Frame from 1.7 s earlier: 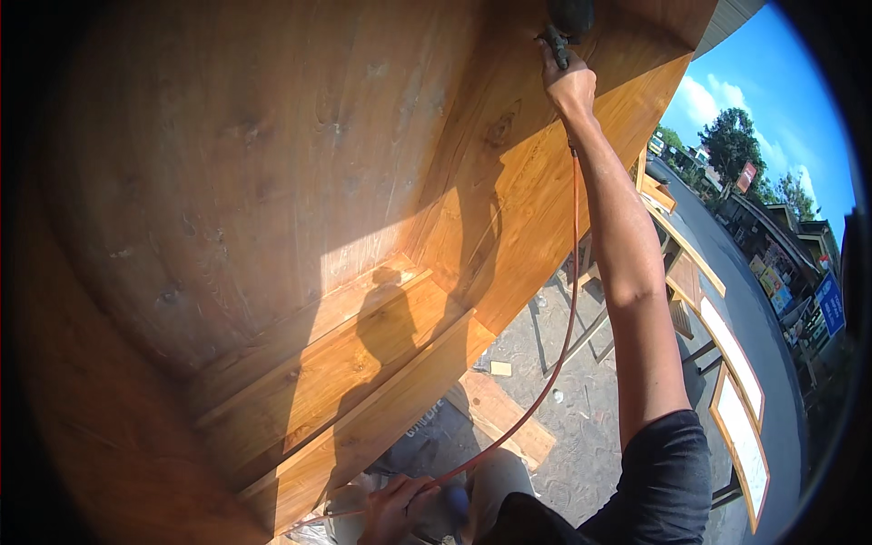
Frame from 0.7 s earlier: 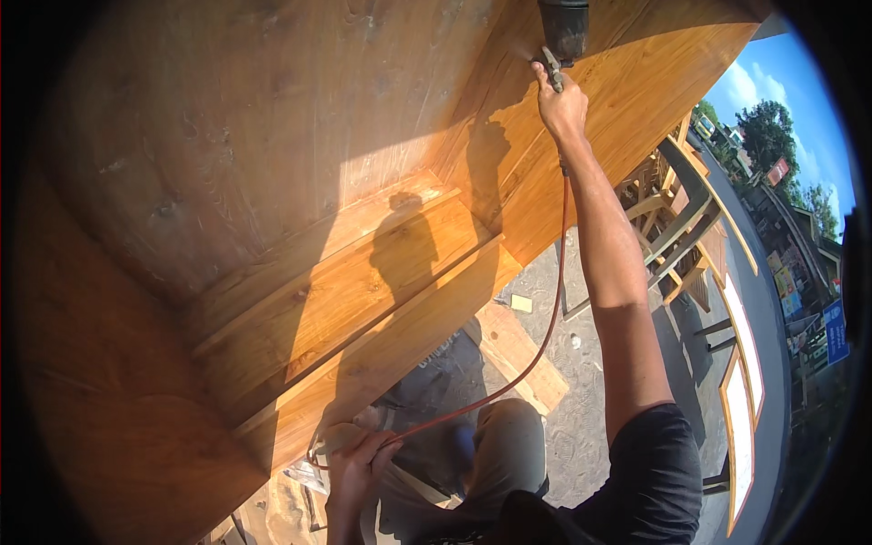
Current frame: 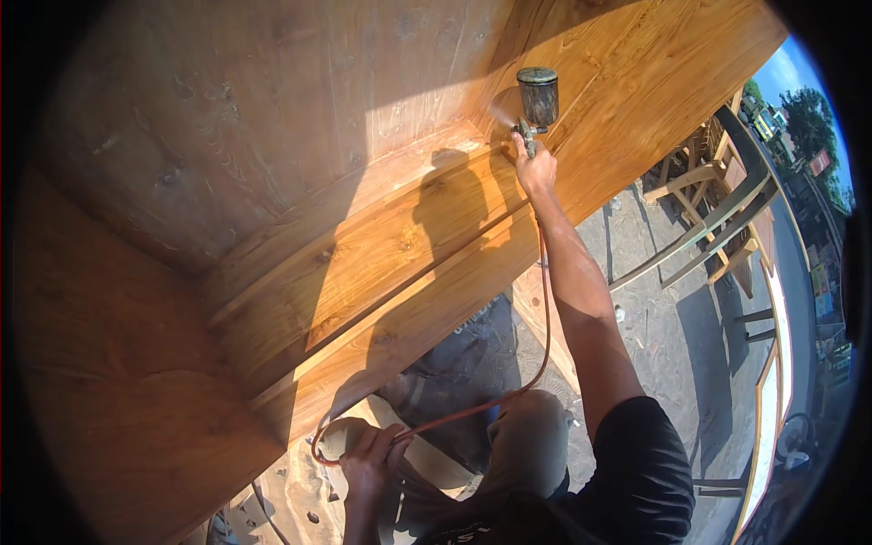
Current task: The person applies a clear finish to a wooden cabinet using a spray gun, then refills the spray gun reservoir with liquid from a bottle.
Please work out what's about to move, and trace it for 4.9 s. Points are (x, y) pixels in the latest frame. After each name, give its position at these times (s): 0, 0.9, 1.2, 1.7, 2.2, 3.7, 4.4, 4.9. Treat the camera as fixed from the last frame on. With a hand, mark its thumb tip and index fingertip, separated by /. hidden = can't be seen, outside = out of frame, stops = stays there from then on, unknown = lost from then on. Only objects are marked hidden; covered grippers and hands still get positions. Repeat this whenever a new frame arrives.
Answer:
spray gun with metal cup: (535, 112) (565, 19) outside hidden outside (321, 193) (209, 265) (340, 188)
red air hose: (541, 371) (554, 336) (580, 298) (631, 218) (597, 315) (485, 509) (479, 530) (507, 505)
left hand: (408, 439)/(398, 428) (422, 421)/(413, 409) (437, 412)/(434, 401) (509, 414)/(512, 381) (458, 420)/(451, 405) outside outside outside
right hand: (515, 135)/(527, 151) (541, 41)/(552, 64) outside unknown

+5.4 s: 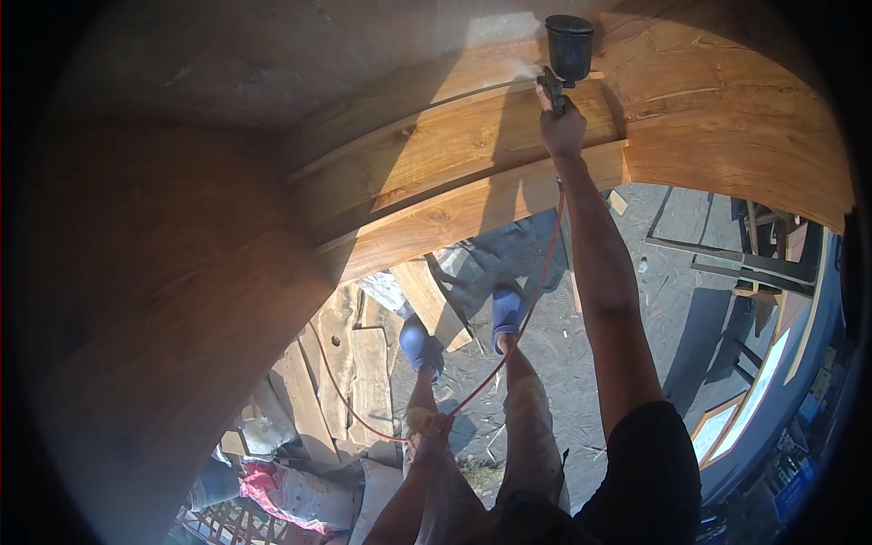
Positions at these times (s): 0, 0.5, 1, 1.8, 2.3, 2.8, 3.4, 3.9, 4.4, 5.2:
spray gun with metal cup: (564, 65) (622, 58) (563, 44) (384, 88) (284, 130) (446, 63) (608, 53) (604, 56) (461, 73) (302, 170)
red air hose: (507, 354) (539, 338) (554, 336) (530, 355) (498, 376) (520, 372) (540, 347) (530, 334) (506, 378) (445, 416)
left hand: (451, 423)/(448, 420) (465, 419)/(460, 418) (475, 424)/(471, 420) (477, 427)/(473, 421) (467, 428)/(463, 423) (463, 427)/(457, 423) (472, 423)/(465, 419) (453, 431)/(448, 426) (458, 436)/(450, 434) (417, 437)/(412, 432)
right hand: (537, 88)/(549, 105) (600, 78)/(613, 88) (551, 71)/(566, 84) (397, 125)/(412, 129) (295, 163)/(306, 154) (440, 99)/(459, 107) (588, 73)/(600, 86) (579, 73)/(585, 87) (444, 108)/(455, 119) (303, 223)/(320, 219)

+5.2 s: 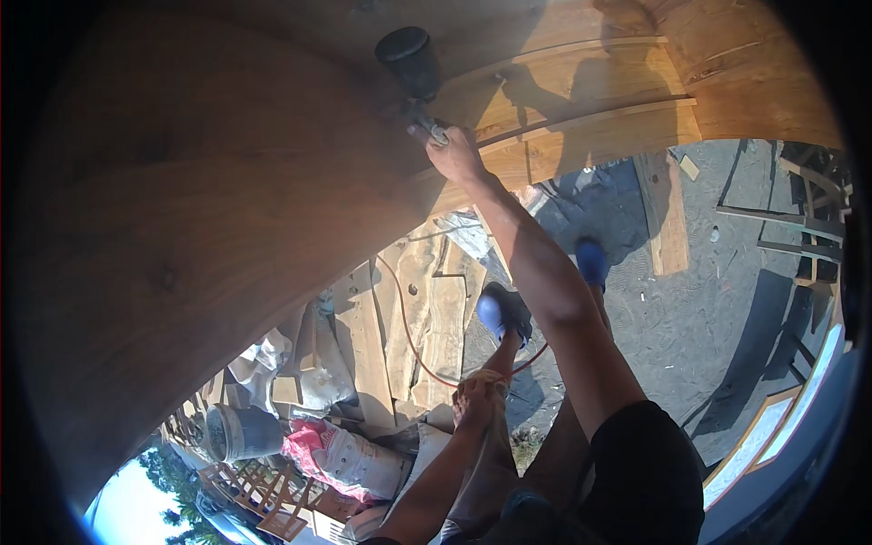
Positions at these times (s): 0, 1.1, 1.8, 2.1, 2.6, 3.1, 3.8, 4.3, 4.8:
spray gun with metal cup: (416, 84) (708, 471) outside hidden (749, 544) hidden hidden hidden (748, 13)
red air hose: (526, 364) (568, 506) outside (547, 493) (521, 444) (567, 376) (678, 207) (676, 218) (640, 255)
right hand: (414, 131)/(427, 135) (670, 499)/(662, 491) outside unknown

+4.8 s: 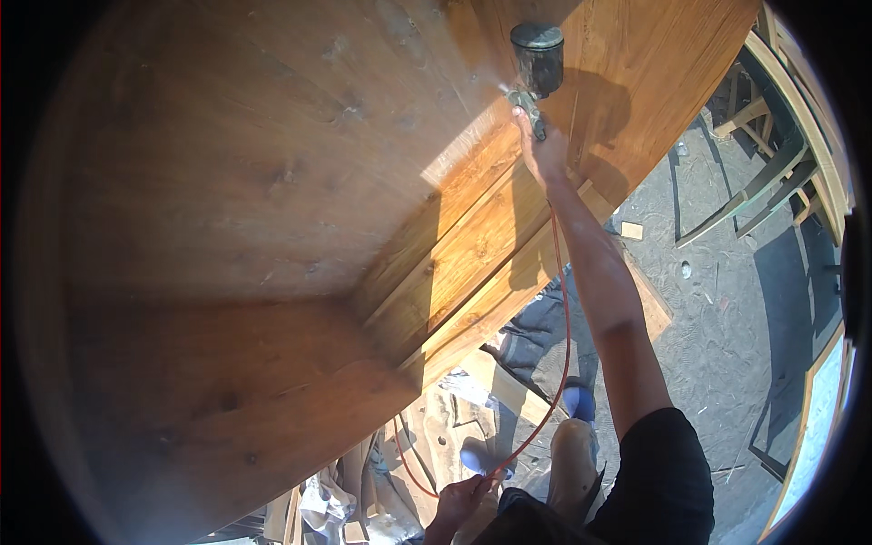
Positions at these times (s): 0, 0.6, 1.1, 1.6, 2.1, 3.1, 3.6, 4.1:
spray gun with metal cup: (534, 79) (533, 131) (519, 36) outside outside (512, 100) (525, 137) (516, 95)
red air hose: (565, 368) (567, 363) (577, 363) (546, 358) (526, 347) (552, 379) hidden hidden
left hand: (489, 484)/(487, 483) (501, 480)/(495, 478) (496, 488)/(488, 489) (483, 497)/(477, 498) (480, 494)/(474, 497) (471, 490)/(469, 489) unknown
right hand: (516, 112)/(527, 127) (516, 155)/(528, 164) (503, 78)/(517, 85) outside outside (496, 133)/(508, 145) (509, 164)/(518, 172) (503, 133)/(514, 146)

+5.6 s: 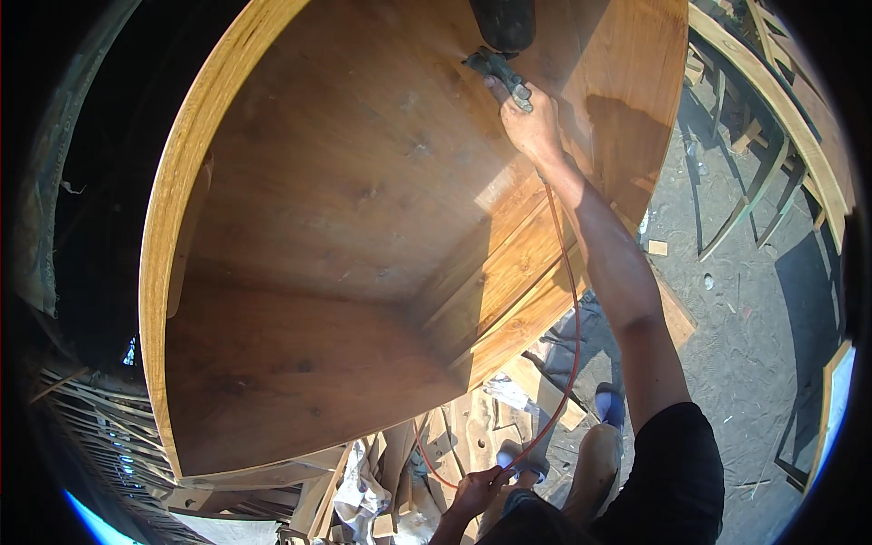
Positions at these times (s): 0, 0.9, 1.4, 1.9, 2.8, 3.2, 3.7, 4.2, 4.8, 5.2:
spray gun with metal cup: (501, 48) (544, 163) (544, 189) (524, 117) (458, 25) (484, 69) (516, 145) (535, 191) (547, 121) (539, 53)
red air hose: (576, 354) (581, 392) (579, 421) (596, 385) (549, 340) (583, 359) (583, 394) (581, 402) (598, 377) (601, 349)
right hand: (491, 85)/(505, 98) (534, 190)/(543, 199) (534, 211)/(546, 221) (519, 156)/(530, 166) (443, 44)/(445, 57) (472, 111)/(490, 124) (508, 179)/(521, 189) (528, 215)/(537, 224) (536, 156)/(549, 163) (526, 89)/(545, 98)

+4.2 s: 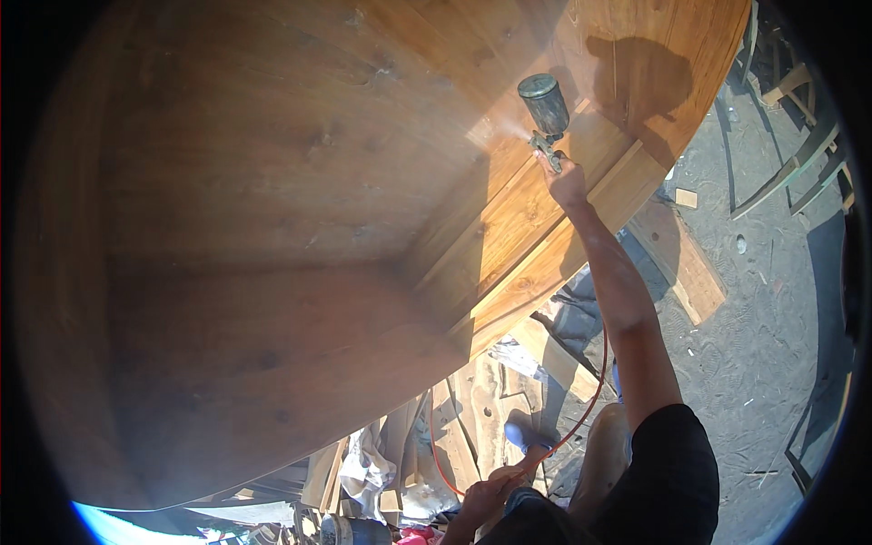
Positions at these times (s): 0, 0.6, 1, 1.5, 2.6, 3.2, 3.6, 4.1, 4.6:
spray gun with metal cup: (545, 121) (560, 26) outside outside hidden hidden outside (481, 25) (529, 107)
red air hose: (599, 386) (622, 361) (630, 332) (625, 337) (589, 285) (572, 297) (581, 322) (616, 370) (600, 399)
left hand: (517, 486)/(517, 477) (521, 482)/(519, 480) (525, 477)/(519, 475) (522, 476)/(513, 475) (524, 466)/(516, 467) (516, 475)/(514, 471) (516, 485)/(509, 484) (515, 490)/(514, 488) (508, 487)/(506, 487)
right hand: (537, 152)/(549, 163) (548, 71)/(565, 83) outside (553, 29)/(568, 43) outside outside outside (479, 84)/(508, 101) (526, 145)/(539, 153)

